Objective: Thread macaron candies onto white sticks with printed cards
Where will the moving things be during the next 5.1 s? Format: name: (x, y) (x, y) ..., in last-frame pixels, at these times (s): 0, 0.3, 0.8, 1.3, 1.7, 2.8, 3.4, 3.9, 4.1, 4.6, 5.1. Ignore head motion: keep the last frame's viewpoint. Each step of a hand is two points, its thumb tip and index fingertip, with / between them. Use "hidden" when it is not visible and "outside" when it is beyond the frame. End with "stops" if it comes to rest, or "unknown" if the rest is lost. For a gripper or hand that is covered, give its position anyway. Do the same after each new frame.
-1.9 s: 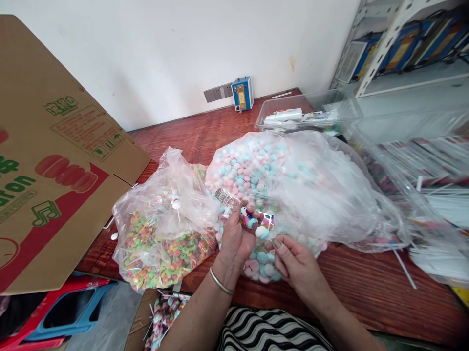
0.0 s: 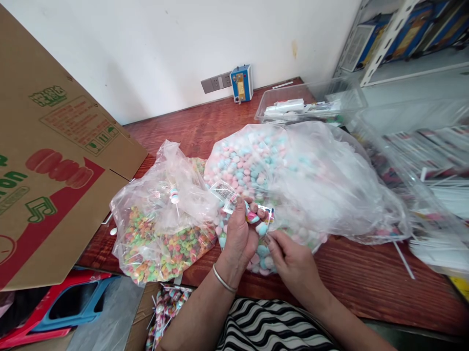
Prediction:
left hand: (241, 196)/(249, 201) (240, 195)/(245, 198) (240, 198)/(250, 207) (237, 196)/(244, 204) (237, 198)/(249, 206) (238, 197)/(243, 201) (246, 200)/(255, 206) (247, 200)/(256, 206) (245, 198)/(253, 199) (248, 203)/(259, 207) (232, 196)/(246, 201)
right hand: (267, 238)/(265, 245) (267, 235)/(261, 245) (267, 235)/(264, 245) (271, 242)/(267, 248) (269, 238)/(269, 246) (271, 239)/(271, 247) (275, 241)/(270, 241) (273, 236)/(270, 243) (273, 235)/(269, 234) (277, 235)/(273, 245) (275, 235)/(271, 249)

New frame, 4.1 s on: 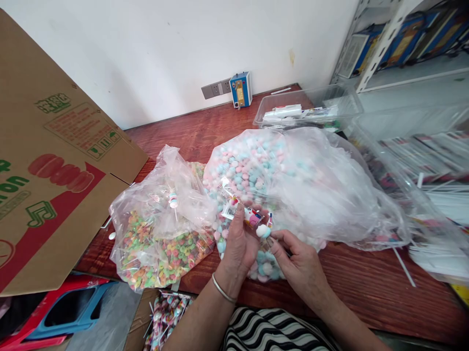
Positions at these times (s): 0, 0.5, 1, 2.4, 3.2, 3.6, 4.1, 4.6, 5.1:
left hand: (242, 203)/(251, 204) (245, 208)/(256, 213) (229, 201)/(243, 206) (240, 207)/(252, 212) (253, 207)/(252, 202) (248, 208)/(256, 213) (259, 217)/(272, 220) (233, 190)/(240, 196) (240, 196)/(249, 200)
right hand: (271, 241)/(266, 240) (274, 241)/(271, 251) (272, 241)/(269, 255) (267, 248)/(255, 225) (269, 244)/(258, 250) (272, 245)/(264, 241) (273, 236)/(269, 247) (274, 241)/(273, 258) (273, 246)/(264, 228)

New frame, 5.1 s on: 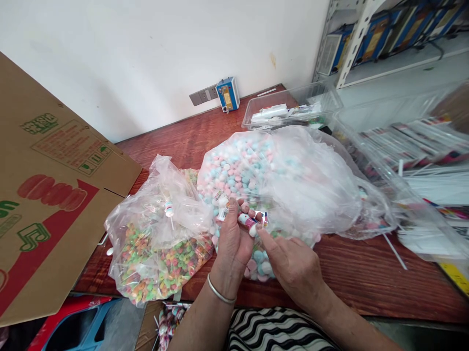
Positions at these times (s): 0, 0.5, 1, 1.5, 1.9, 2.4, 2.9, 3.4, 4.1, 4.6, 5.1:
macaron candy skewer in printed sleeve: (246, 221) (250, 225) (248, 224) (250, 223) (249, 223) (244, 219) (244, 218) (251, 215) (243, 201) (248, 202) (244, 205)
left hand: (233, 198)/(241, 202) (238, 202)/(246, 204) (238, 203)/(245, 205) (241, 200)/(249, 199) (242, 200)/(247, 199) (235, 196)/(239, 196) (225, 193)/(230, 193) (252, 203)/(253, 200) (247, 218)/(257, 221) (256, 229)/(259, 240) (251, 223)/(244, 218)
right hand: (268, 245)/(258, 228) (268, 242)/(255, 226) (268, 247)/(257, 231) (269, 237)/(257, 224) (269, 246)/(256, 231) (270, 246)/(262, 238) (271, 246)/(265, 239) (264, 236)/(260, 236) (265, 238)/(260, 239) (267, 237)/(261, 239) (266, 235)/(262, 233)

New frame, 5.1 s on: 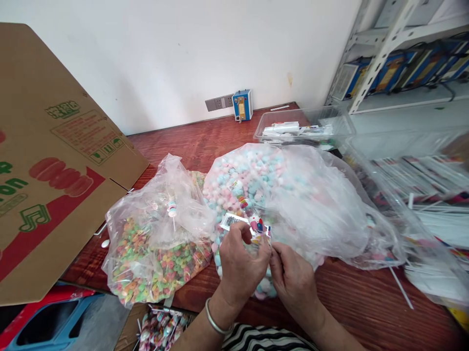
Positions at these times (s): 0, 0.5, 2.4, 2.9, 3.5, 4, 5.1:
macaron candy skewer in printed sleeve: (251, 216) (251, 219) (250, 215) (249, 216) (265, 238) (266, 248) (262, 263)
left hand: (256, 236)/(250, 230) (253, 239)/(255, 234) (265, 235)/(269, 244) (265, 238)/(271, 245) (259, 250)/(267, 253) (257, 259)/(260, 270) (258, 266)/(267, 257)
right hand: (271, 251)/(267, 248) (271, 252)/(264, 251) (269, 251)/(263, 250) (269, 245)/(265, 253) (288, 241)/(282, 227) (284, 240)/(280, 235) (282, 257)/(274, 254)

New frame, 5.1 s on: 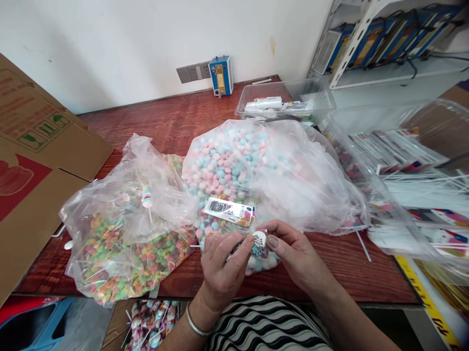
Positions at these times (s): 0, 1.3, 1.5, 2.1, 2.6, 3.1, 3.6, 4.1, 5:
macaron candy skewer in printed sleeve: (248, 245) (250, 243) (254, 247) (243, 246) (249, 252) (255, 257) (255, 255) (257, 258) (260, 255)
left hand: (244, 247)/(253, 239) (251, 248)/(248, 239) (256, 251)/(254, 239) (246, 231)/(247, 227) (251, 236)/(248, 232) (257, 242)/(254, 231) (254, 237)/(247, 213) unknown
right hand: (268, 237)/(260, 235) (265, 249)/(265, 250) (266, 244)/(264, 247) (263, 232)/(259, 240) (260, 228)/(260, 235) (259, 228)/(259, 234) (260, 228)/(260, 229) (263, 241)/(256, 234) (265, 235)/(263, 223)

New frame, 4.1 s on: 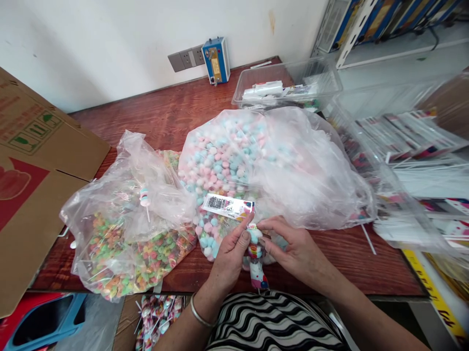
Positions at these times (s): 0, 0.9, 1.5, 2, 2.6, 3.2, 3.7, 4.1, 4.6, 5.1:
macaron candy skewer in printed sleeve: (256, 256) (259, 253) (255, 250) (259, 251) (256, 251) (253, 253) (254, 257) (260, 256) (253, 251) (257, 244)
right hand: (262, 239)/(254, 232) (264, 233)/(262, 220) (260, 234)/(261, 230) (257, 236)/(255, 229) (258, 238)/(252, 236) (257, 234)/(257, 244) (258, 232)/(257, 236) (266, 233)/(266, 238) (268, 231)/(261, 233) (266, 242)/(262, 240)

